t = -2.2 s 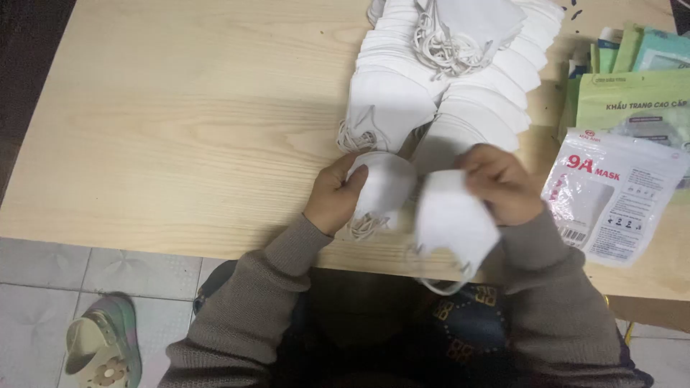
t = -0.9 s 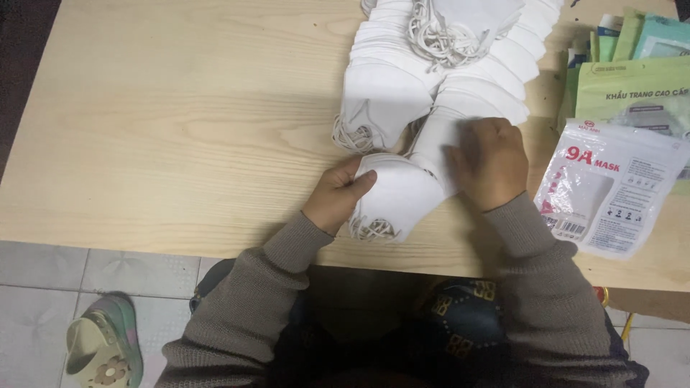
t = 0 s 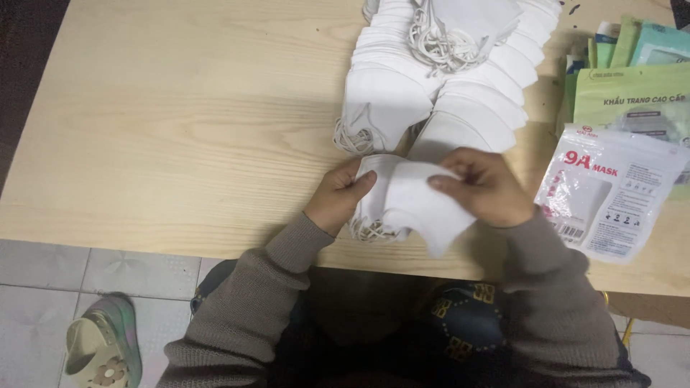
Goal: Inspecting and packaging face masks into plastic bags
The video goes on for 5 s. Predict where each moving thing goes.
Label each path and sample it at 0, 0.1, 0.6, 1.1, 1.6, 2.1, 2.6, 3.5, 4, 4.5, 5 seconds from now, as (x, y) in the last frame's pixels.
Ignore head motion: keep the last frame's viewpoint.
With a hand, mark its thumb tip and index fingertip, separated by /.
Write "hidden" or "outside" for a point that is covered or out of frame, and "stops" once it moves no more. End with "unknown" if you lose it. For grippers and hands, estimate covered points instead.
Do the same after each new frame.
stack of white face masks: (377, 194) (383, 196) (394, 198) (398, 197) (395, 198) (397, 193) (377, 196) (385, 198) (397, 203) stops
white folded face mask: (428, 205) (415, 205) (407, 202) hidden hidden hidden hidden hidden hidden hidden hidden
white folded face mask: (453, 140) (453, 140) (453, 140) (453, 140) (446, 151) (480, 136) (416, 200) (407, 198) (412, 204) hidden hidden
white folded face mask: hidden hidden hidden hidden hidden hidden (447, 132) (447, 132) (447, 132) (447, 132) (462, 137)
left hand: (374, 168)/(385, 158) (375, 167)/(386, 159) (386, 175)/(394, 168) (379, 172)/(387, 161) (376, 172)/(384, 162) (372, 173)/(380, 156) (375, 168)/(383, 157) (377, 171)/(387, 163) (376, 163)/(388, 156) (381, 179)/(372, 138) (373, 179)/(388, 173)
right hand: (432, 184)/(433, 171) (418, 184)/(419, 177) (402, 181)/(407, 174) (459, 152)/(475, 125) (476, 138)/(475, 136) (548, 121)/(544, 117) (427, 172)/(432, 160) (417, 171)/(425, 163) (411, 180)/(416, 173) (455, 146)/(474, 127) (491, 129)/(499, 126)

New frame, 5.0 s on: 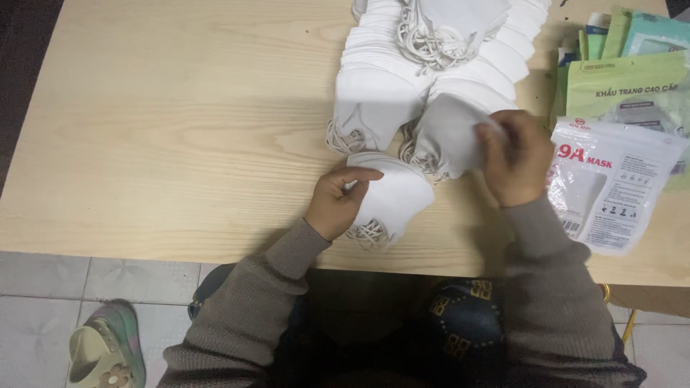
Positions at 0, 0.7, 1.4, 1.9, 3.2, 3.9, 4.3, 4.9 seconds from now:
stack of white face masks: (389, 197) (384, 199) (381, 190) (376, 198) (375, 178) (353, 223) (353, 226) (358, 227)
white folded face mask: (451, 135) (389, 197) hidden hidden hidden hidden hidden hidden
left hand: (365, 179)/(380, 173) (364, 174)/(366, 172) (318, 149)/(355, 146) (328, 166)/(343, 146) (350, 157)/(353, 136) (311, 144)/(354, 164) (316, 145)/(354, 168) (322, 146)/(356, 167)
right hand: (482, 125)/(489, 122) (415, 168)/(414, 152) (379, 211)/(379, 182) (377, 201)/(374, 184) (391, 184)/(402, 163) (371, 225)/(366, 196) (376, 225)/(368, 202) (371, 237)/(369, 213)

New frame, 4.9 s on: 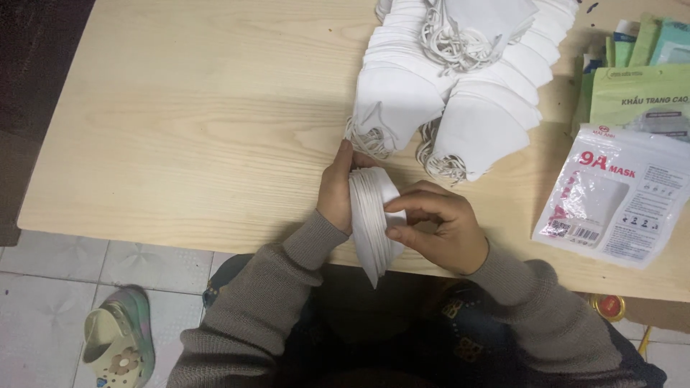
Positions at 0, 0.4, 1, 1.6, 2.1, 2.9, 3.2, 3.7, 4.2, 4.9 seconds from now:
right hand: (388, 232)/(388, 207) (400, 208)/(386, 199) (397, 214)/(387, 195) (386, 228)/(383, 202) (389, 224)/(383, 193) (389, 226)/(383, 198) (398, 208)/(381, 187) (393, 216)/(386, 190) (384, 224)/(380, 191) (388, 226)/(382, 195)

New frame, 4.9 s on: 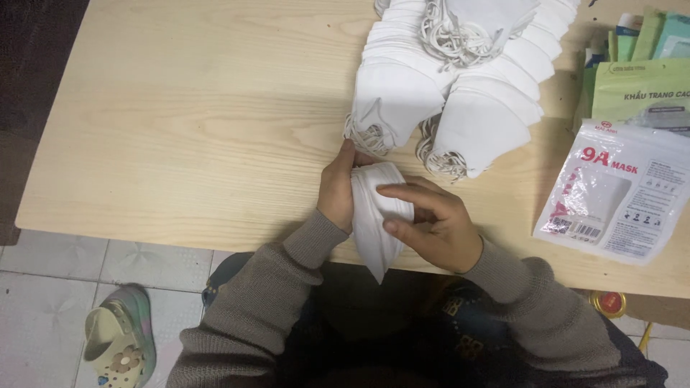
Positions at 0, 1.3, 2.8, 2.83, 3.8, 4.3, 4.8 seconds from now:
stack of white face masks: (378, 218) (396, 165) (270, 133) (264, 133) (112, 236) (360, 230) (372, 193)
9A MASK plastic bag: (616, 191) (616, 191) (626, 209) (625, 207) (281, 178) (272, 176) (272, 176)
left hand: (347, 138)/(374, 159) (330, 117)/(341, 110) (297, 156)/(288, 130) (291, 157)/(279, 130) (149, 249)/(135, 219) (357, 249)/(371, 228) (329, 207)/(320, 179)
right hand: (387, 224)/(381, 193) (424, 177)/(445, 134) (645, 169)/(646, 148) (648, 170)/(648, 150) (335, 217)/(331, 212) (373, 242)/(358, 173) (382, 201)/(384, 162)

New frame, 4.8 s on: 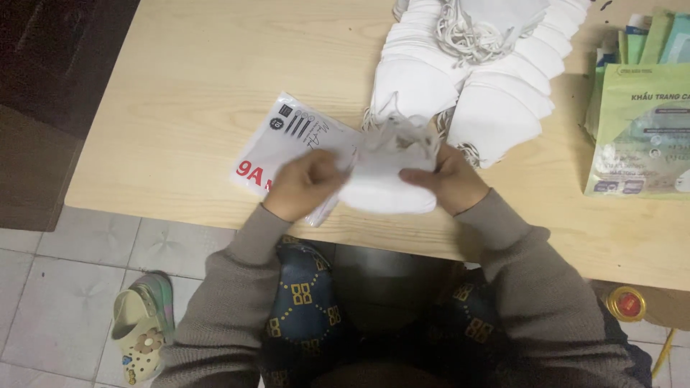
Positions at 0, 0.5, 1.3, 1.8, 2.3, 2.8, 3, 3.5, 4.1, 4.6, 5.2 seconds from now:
stack of white face masks: (388, 172) (366, 164) (362, 174) (360, 177) (363, 180) (363, 184) (355, 183) hidden hidden hidden hidden
9A MASK plastic bag: (299, 151) (290, 150) (291, 155) (301, 162) (310, 163) (331, 172) (319, 172) (325, 177) (319, 180) (315, 182) (326, 193)
left hand: (348, 184)/(340, 161) (341, 186)/(336, 159) (323, 162)/(319, 154) (334, 169)/(329, 160) (336, 169)/(332, 159) (360, 186)/(355, 173) (345, 177)/(339, 165) (365, 191)/(363, 177) (354, 262)/(353, 204) (340, 236)/(354, 209) (341, 234)/(354, 215)
right hand: (398, 180)/(399, 145) (369, 165)/(370, 138) (378, 173)/(386, 146) (360, 177)/(374, 153) (357, 171)/(378, 152) (354, 177)/(361, 163) (377, 188)/(380, 148) (356, 181)/(355, 171) (388, 175)/(367, 167) (376, 171)/(362, 164) (444, 210)/(377, 206)

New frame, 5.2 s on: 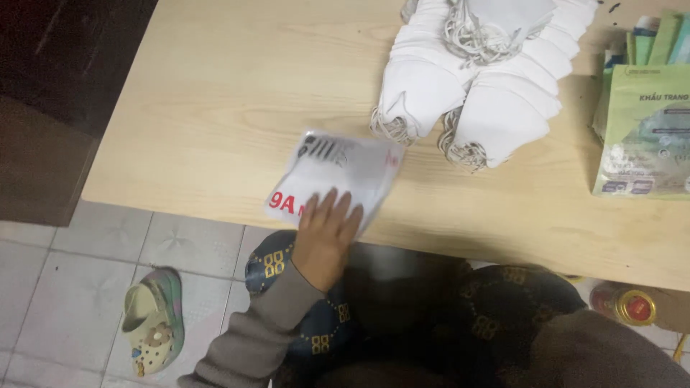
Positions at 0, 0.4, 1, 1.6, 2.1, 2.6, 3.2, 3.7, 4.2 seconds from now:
9A MASK plastic bag: (336, 181) (322, 163) (347, 126) (339, 85) (278, 51) stops
white folded face mask: (500, 125) (500, 125) (500, 125) (500, 125) (500, 125) (489, 120) (437, 163) (430, 168) (426, 171)
left hand: (349, 227)/(361, 208) (249, 200)/(259, 196) (276, 167)/(239, 152) (373, 194)/(353, 177) (394, 151)/(390, 128) (403, 120)/(409, 112) (416, 132)/(430, 122) (401, 129)/(415, 124) (410, 140)/(424, 135)
right hand: (452, 196)/(386, 192) (433, 230)/(430, 158) (372, 166)/(376, 149) (354, 108)/(374, 97) (501, 118)/(519, 85) (508, 108)/(516, 99) (456, 152)/(455, 137) (442, 154)/(443, 143) (431, 151)/(434, 142)

